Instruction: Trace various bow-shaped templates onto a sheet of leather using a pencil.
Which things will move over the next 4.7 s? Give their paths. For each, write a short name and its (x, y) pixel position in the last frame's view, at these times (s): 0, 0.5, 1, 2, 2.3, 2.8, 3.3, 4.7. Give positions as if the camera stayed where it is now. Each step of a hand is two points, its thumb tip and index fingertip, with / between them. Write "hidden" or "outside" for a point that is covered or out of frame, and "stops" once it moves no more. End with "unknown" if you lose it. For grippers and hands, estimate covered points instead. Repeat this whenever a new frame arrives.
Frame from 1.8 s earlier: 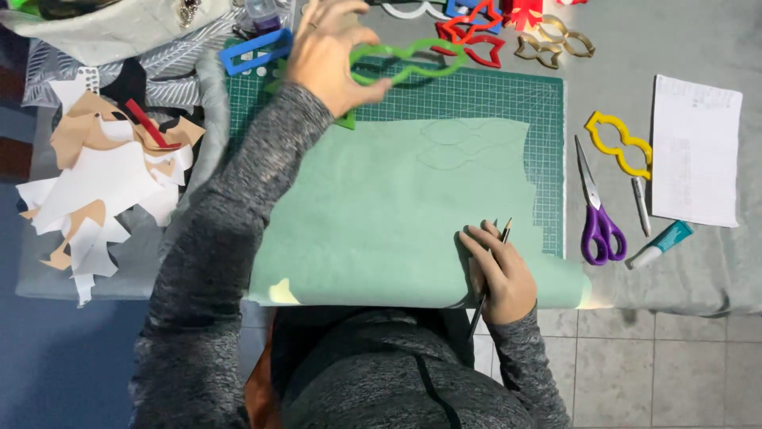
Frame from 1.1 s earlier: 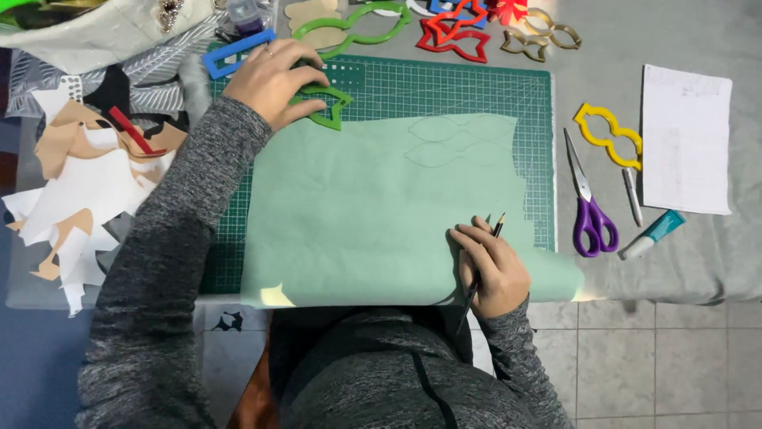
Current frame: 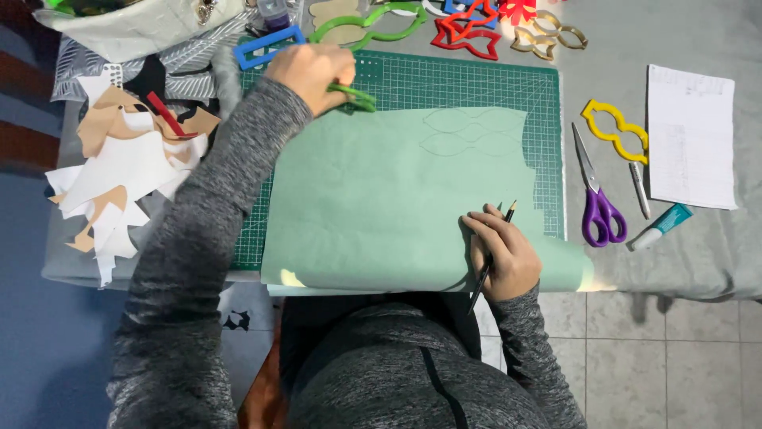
black pencil: (492, 257) (506, 243) (464, 120) (481, 116) stops
green bow template with notched ends: (343, 95) (383, 135) (387, 128) (400, 124) stops
left hand: (344, 94)/(338, 81) (391, 162)/(378, 107) (387, 146)/(373, 102) (378, 138)/(365, 108) stops
right hand: (473, 237)/(467, 220) (489, 212)/(476, 194) (417, 147)/(425, 108) (435, 147)/(437, 106) stops

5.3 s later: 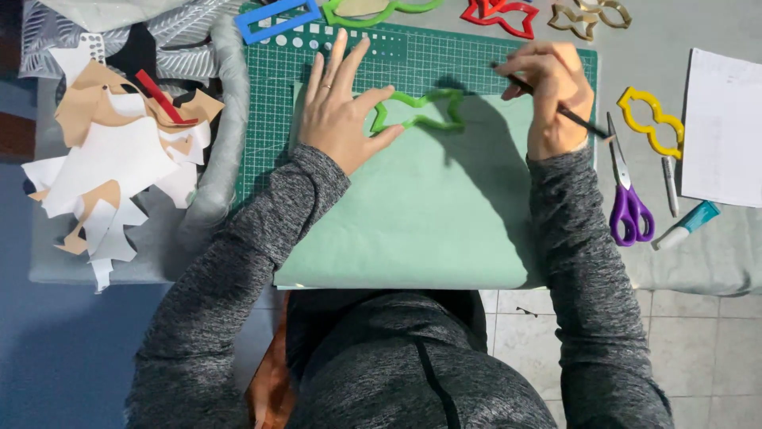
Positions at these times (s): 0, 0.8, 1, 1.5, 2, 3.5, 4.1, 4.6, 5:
black pencil: (552, 104) (470, 79) (468, 81) (455, 89) (466, 105) (510, 88) (508, 108) (507, 108) (489, 76)
green bow template with notched ends: (417, 112) (394, 110) (393, 110) (386, 114) (399, 110) (417, 113) stops
right hand: (540, 67)/(500, 77) (407, 96)/(431, 89) (405, 98)/(429, 90) (397, 96)/(417, 90) (412, 102)/(432, 101) (463, 91)/(476, 90) (460, 106)/(472, 107) (461, 114)/(472, 110) (433, 99)/(449, 91)

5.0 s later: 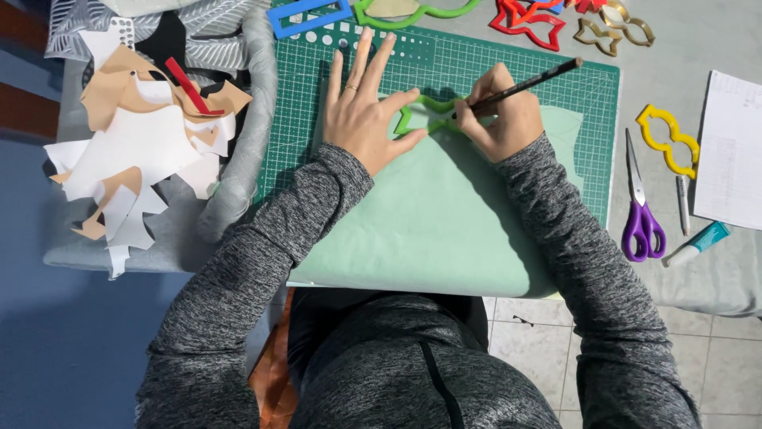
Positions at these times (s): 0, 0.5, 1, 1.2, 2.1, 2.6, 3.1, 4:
black pencil: (519, 87) (499, 82) (464, 76) (471, 79) (503, 126) (507, 156) stops
green bow template with notched ends: (438, 116) (425, 115) (405, 118) (404, 118) (440, 117) (438, 140) stops
left hand: (418, 128)/(412, 93) (415, 127)/(410, 92) (408, 129)/(406, 96) (406, 129)/(404, 94) (419, 127)/(410, 95) (447, 160)/(424, 82) (418, 158)/(409, 109) (412, 155)/(400, 116)
right hand: (461, 106)/(478, 99) (443, 107)/(459, 97) (411, 114)/(425, 102) (413, 111)/(430, 102) (475, 124)/(481, 82) (469, 165)/(482, 120) stops

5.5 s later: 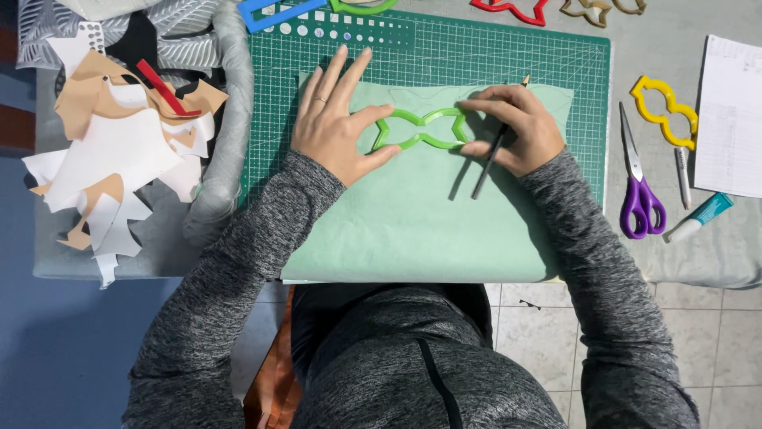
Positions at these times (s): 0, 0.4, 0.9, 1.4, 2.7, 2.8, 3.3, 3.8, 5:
black pencil: (499, 138) (534, 87) (478, 94) (473, 97) (507, 108) (509, 104) (540, 88) (522, 112) (495, 117)
green bow template with notched ends: (420, 129) (420, 130) (397, 129) (396, 128) (418, 128) stops
right hand: (460, 148)/(468, 101) (479, 96)/(484, 76) (414, 110)/(435, 106) (409, 112)/(429, 110) (444, 117)/(465, 115) (446, 114)/(466, 113) (477, 102)/(495, 99) (469, 116)/(485, 114) (445, 127)/(459, 122)

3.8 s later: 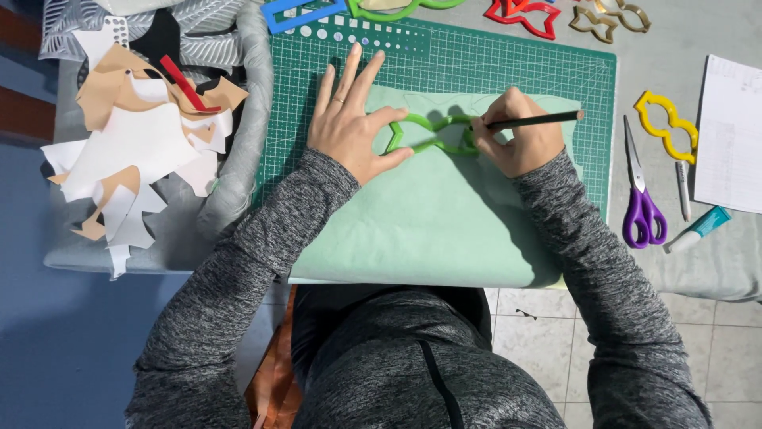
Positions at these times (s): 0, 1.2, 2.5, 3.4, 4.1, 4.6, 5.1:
black pencil: (530, 120) (503, 124) (463, 114) (478, 129) (476, 52) outside outside
green bow template with notched ends: (433, 135) (421, 138) (380, 135) (411, 137) outside outside outside
left hand: (404, 146)/(398, 118) (403, 146)/(397, 119) (397, 145)/(393, 114) (402, 143)/(395, 115) (413, 150)/(398, 70) (415, 149)/(399, 83) (416, 149)/(401, 88)
right hand: (477, 124)/(493, 121) (454, 133)/(468, 129) (407, 134)/(422, 129) (441, 136)/(441, 94) (459, 20)/outside outside outside

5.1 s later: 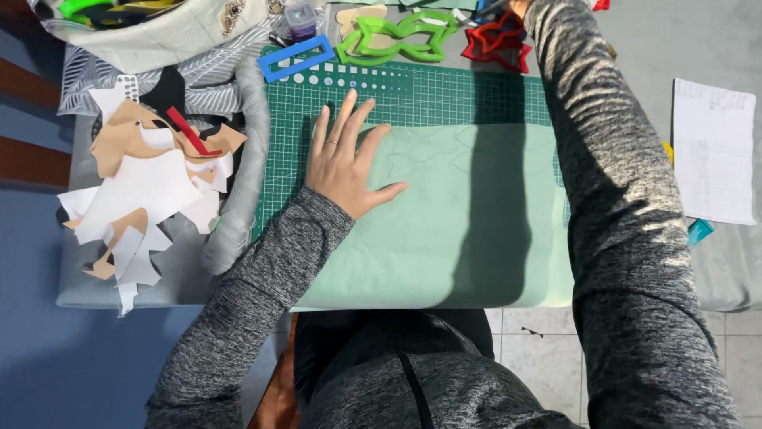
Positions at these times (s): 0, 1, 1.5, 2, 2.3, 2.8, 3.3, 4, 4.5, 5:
black pencil: (491, 10) hidden hidden hidden (468, 153) (456, 156) (458, 160) (615, 229) (589, 236) (595, 218)
white double-ring bow template: (456, 15) (456, 15) (512, 11) (568, 7) (395, 139) (373, 142) (375, 144) (529, 195) (516, 203) (520, 191)
left hand: (406, 180)/(388, 127) (311, 117)/(318, 101) (355, 131)/(360, 128) (352, 138)/(355, 117) (358, 198)/(346, 114) (355, 170)/(340, 107) (357, 179)/(347, 116) (455, 281)/(459, 228) (497, 214)/(498, 170) (489, 212)/(486, 165)
right hand: (591, 33)/(606, 12) (650, 65)/(680, 62) unknown

